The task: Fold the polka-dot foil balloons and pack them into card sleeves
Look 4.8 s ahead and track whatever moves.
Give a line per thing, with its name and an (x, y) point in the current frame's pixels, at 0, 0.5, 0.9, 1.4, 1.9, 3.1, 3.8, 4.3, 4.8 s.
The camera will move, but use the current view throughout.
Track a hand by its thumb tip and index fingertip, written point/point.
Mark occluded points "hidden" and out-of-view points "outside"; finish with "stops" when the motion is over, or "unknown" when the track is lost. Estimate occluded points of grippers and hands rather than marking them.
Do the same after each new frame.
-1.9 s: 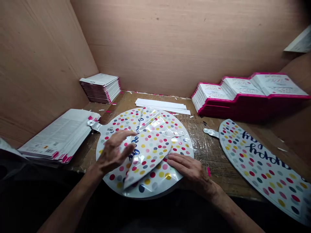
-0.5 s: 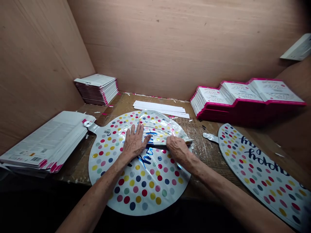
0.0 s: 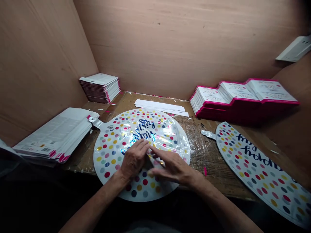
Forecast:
polka-dot foil balloon: (153, 142) (141, 141) (141, 140) (141, 143) (142, 156) (136, 140) (146, 161) (149, 163) (149, 159)
left hand: (147, 154)/(152, 147) (124, 152)/(122, 145) (124, 154)/(125, 151) (128, 151)/(124, 147) (123, 154)/(138, 150) (129, 145)/(125, 138) (96, 139)/(93, 135) (70, 137)/(63, 140) (72, 126)/(68, 134)
right hand: (155, 170)/(153, 151) (153, 139)/(158, 147) (156, 144)/(154, 143) (151, 143)/(153, 137) (147, 171)/(136, 168) (143, 129)/(148, 130) (141, 147)/(148, 150) (146, 147)/(154, 150) (147, 145)/(153, 149)

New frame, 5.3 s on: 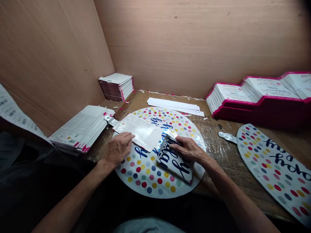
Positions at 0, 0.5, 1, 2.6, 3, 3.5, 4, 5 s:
polka-dot foil balloon: (175, 161) (158, 153) (154, 148) hidden hidden hidden hidden hidden
white and pink card sleeve: (138, 132) (136, 127) (137, 121) (154, 133) (163, 146) (168, 159) (173, 159) (172, 152)
left hand: (131, 139)/(135, 137) (141, 139)/(142, 138) (143, 137)/(145, 140) (149, 130)/(163, 131) (156, 141)/(153, 139) (170, 157)/(174, 147) (174, 159)/(178, 150) (168, 170)/(162, 169)
right hand: (170, 145)/(178, 149) (152, 140)/(156, 138) (155, 132)/(158, 135) (149, 141)/(142, 135) (171, 181)/(163, 177) (177, 170)/(175, 171) (180, 192)/(188, 188) (180, 193)/(181, 168)

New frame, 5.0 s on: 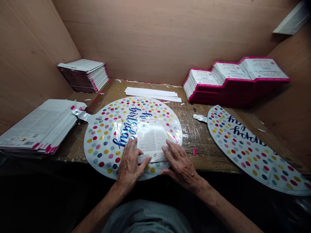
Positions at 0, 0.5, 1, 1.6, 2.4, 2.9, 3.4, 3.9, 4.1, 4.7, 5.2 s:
polka-dot foil balloon: (129, 131) (129, 131) (129, 131) (129, 131) (129, 131) (109, 128) (134, 136) (149, 133) (151, 136) (153, 131) (146, 133)
white and pink card sleeve: (152, 139) (164, 141) (132, 125) (80, 68) (83, 66) stops
left hand: (148, 156)/(142, 156) (149, 157)/(140, 151) (128, 136)/(131, 135) (67, 71)/(68, 74) (73, 129)/(78, 126) (79, 124)/(87, 122) (105, 143)/(103, 135) (137, 162)/(137, 149) (139, 166)/(133, 159) (139, 156)/(144, 170) (126, 123)/(128, 125)
right hand: (158, 173)/(158, 151) (169, 165)/(163, 159) (132, 140)/(135, 142) (148, 123)/(148, 123) (92, 125)/(96, 126) (92, 119)/(94, 126) (134, 111)/(136, 118) (145, 125)/(145, 117) (145, 127)/(146, 123) (150, 125)/(148, 119) (169, 152)/(157, 143)

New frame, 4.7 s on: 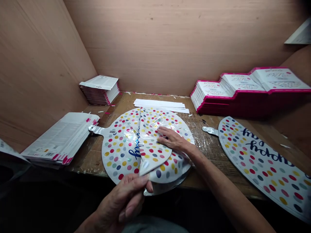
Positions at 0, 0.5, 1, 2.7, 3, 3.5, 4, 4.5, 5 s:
polka-dot foil balloon: (163, 148) (156, 149) (159, 121) (155, 133) (145, 154) (139, 142) (132, 135) (132, 137) (136, 135)
left hand: (150, 175)/(154, 190) (138, 139)/(139, 140) (140, 126)/(138, 136) (149, 136)/(147, 140) (135, 147)/(132, 149) (124, 158)/(126, 148) (119, 148)/(115, 142) (122, 148)/(118, 143) (122, 149)/(121, 140)
right hand: (159, 139)/(157, 132) (179, 169)/(167, 159) (168, 106)/(171, 111) unknown

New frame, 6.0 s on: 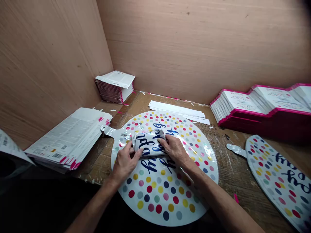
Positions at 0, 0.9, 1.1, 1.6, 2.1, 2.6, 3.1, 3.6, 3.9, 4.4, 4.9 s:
polka-dot foil balloon: (150, 144) (155, 178) (169, 183) (173, 183) (202, 196) (176, 177) (165, 166) (170, 163) (175, 163) (176, 189) hidden
white and pink card sleeve: hidden hidden (66, 138) (74, 129) (146, 148) (150, 141) (145, 136) (156, 133) (157, 139) (163, 146) (172, 156)
left hand: (141, 151)/(139, 144) (148, 154)/(142, 144) (114, 144)/(111, 138) (78, 138)/(77, 141) (120, 152)/(126, 149) (151, 157)/(153, 156) (147, 150)/(147, 154) (161, 155)/(149, 144) (159, 148)/(151, 145) unknown
right hand: (160, 138)/(163, 145) (151, 163)/(154, 160) (164, 163)/(169, 167) (171, 163)/(172, 166) (195, 176)/(198, 180) (169, 159)/(174, 164) (164, 149)/(168, 140) (175, 145)/(174, 143) (177, 172)/(184, 149) (182, 190)/(171, 177) unknown

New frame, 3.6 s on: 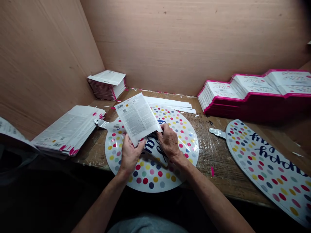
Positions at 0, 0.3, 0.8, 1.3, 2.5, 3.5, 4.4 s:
polka-dot foil balloon: (155, 146) (156, 143) (154, 161) hidden hidden hidden hidden
white and pink card sleeve: (138, 118) (141, 125) (144, 129) (148, 134) (174, 161) (185, 161) (132, 126)
right hand: (159, 131)/(159, 130) (158, 150)/(164, 131) (160, 162)/(150, 151) unknown

